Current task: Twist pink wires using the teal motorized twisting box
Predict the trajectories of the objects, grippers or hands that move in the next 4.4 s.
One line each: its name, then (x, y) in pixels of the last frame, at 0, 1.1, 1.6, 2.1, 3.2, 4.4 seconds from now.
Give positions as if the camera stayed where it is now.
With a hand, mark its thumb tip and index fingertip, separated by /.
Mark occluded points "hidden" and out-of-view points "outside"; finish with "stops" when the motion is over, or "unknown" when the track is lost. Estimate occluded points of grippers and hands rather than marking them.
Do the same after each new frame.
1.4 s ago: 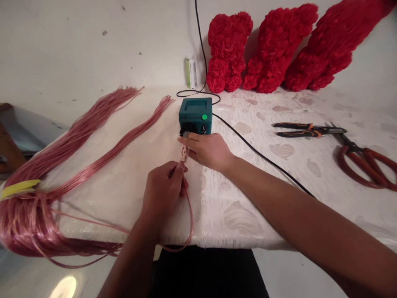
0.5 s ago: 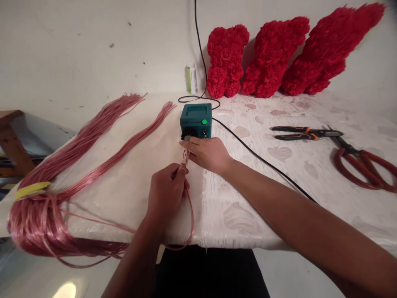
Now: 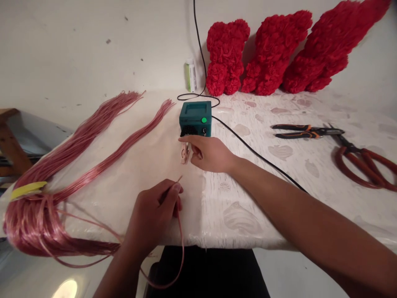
single pink wire: (181, 267) outside outside outside (94, 297) (177, 258)
left hand: (179, 185)/(181, 199) (171, 274)/outside (177, 289)/outside (178, 276)/outside (172, 261)/(177, 271) (178, 176)/(181, 187)
right hand: (196, 155)/(180, 140) (172, 293)/outside outside (179, 270)/(193, 284) (177, 233)/(193, 256) (190, 148)/(180, 142)

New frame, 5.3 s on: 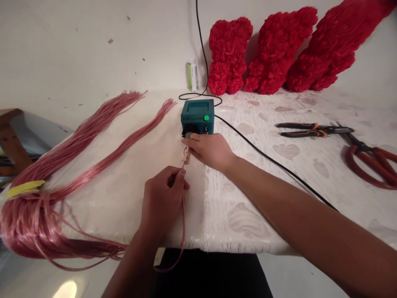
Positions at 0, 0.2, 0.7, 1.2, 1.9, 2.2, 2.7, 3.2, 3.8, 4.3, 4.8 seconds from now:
single pink wire: (181, 252) (181, 254) (182, 250) (184, 254) (166, 263) (165, 260) (165, 260) (164, 265) (167, 268) (168, 264) (173, 264)
left hand: (183, 172)/(185, 181) (182, 171)/(185, 179) (183, 168)/(186, 177) (185, 173)/(185, 184) (174, 185)/(177, 196) (173, 184)/(175, 198) (174, 186)/(178, 196) (180, 191)/(181, 206) (184, 196)/(185, 211) (179, 191)/(180, 202) (181, 189)/(183, 201)
right hand: (190, 147)/(183, 143) (189, 146)/(183, 142) (190, 146)/(184, 143) (189, 146)/(182, 141) (173, 186)/(186, 180) (174, 191)/(178, 185) (177, 178)/(179, 181) (173, 181)/(186, 188) (177, 189)/(196, 195) (196, 144)/(190, 142) (196, 149)/(180, 142)

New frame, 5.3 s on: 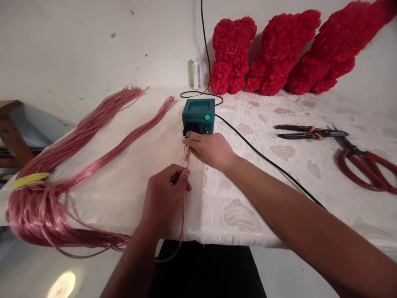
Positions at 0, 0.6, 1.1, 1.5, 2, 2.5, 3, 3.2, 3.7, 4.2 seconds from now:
single pink wire: (181, 243) (181, 233) (182, 231) stops
left hand: (187, 172)/(188, 182) (187, 166)/(190, 174) (186, 164)/(189, 172) (186, 164)/(188, 175) (187, 164)/(190, 171) (186, 163)/(190, 173) (186, 162)/(188, 175) (187, 162)/(188, 176) (187, 164)/(190, 175) (187, 163)/(190, 172)
right hand: (192, 146)/(185, 144) (191, 145)/(184, 143) (191, 146)/(184, 143) (192, 147)/(182, 140) (192, 147)/(181, 139) (192, 147)/(182, 141) (194, 149)/(181, 138) (213, 124)/(207, 116) (207, 113)/(206, 111) (206, 115)/(206, 111)

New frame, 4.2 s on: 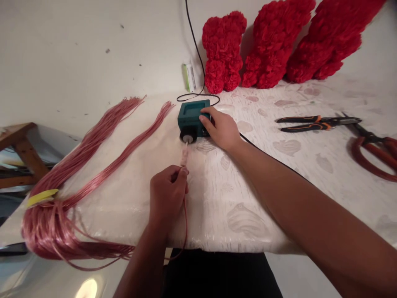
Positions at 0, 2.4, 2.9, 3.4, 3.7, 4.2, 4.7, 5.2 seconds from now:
single pink wire: (185, 240) hidden hidden (177, 277) outside hidden hidden hidden
red-handled scissors: (373, 146) (387, 148) outside hidden outside hidden hidden hidden
right hand: (202, 117)/(201, 113) (368, 147)/(381, 142) outside unknown

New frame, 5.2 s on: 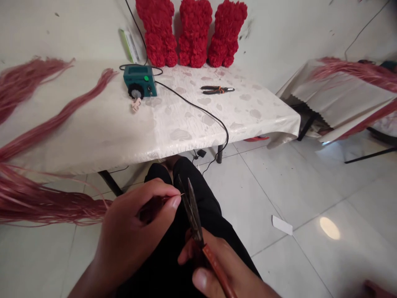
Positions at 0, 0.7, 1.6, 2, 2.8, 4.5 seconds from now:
single pink wire: (155, 207) (164, 211) (164, 212) (165, 211) (165, 209) (140, 197)
red-handled scissors: (202, 244) (202, 249) (201, 248) (200, 247) (205, 238) (253, 103)
left hand: (169, 196)/(176, 196) (174, 200)/(179, 204) (175, 202)/(180, 206) (174, 201)/(179, 204) (176, 199)/(181, 200) (165, 187)/(167, 187)
right hand: (191, 279)/(186, 261) (194, 270)/(186, 266) (187, 272)/(189, 265) (187, 268)/(190, 264) (191, 255)/(207, 249) (223, 117)/(220, 121)

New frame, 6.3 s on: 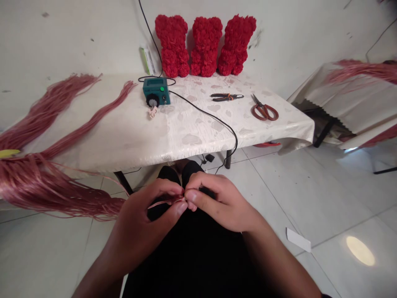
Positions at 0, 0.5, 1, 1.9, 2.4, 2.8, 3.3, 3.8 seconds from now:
single pink wire: (158, 204) (152, 213) (152, 219) (156, 213) (153, 217) (151, 209) (124, 204) (63, 229)
left hand: (179, 198)/(182, 195) (178, 204)/(181, 213) (180, 216)/(181, 222) (178, 202)/(179, 205) (176, 204)/(177, 208) (173, 203)/(172, 195) (115, 225)/(122, 223) (87, 231)/(86, 234)
right hand: (187, 196)/(188, 206) (187, 209)/(189, 216) (187, 217)/(187, 224) (190, 201)/(193, 207) (195, 197)/(191, 195) (190, 201)/(187, 202) (196, 188)/(197, 191) (182, 204)/(177, 199)

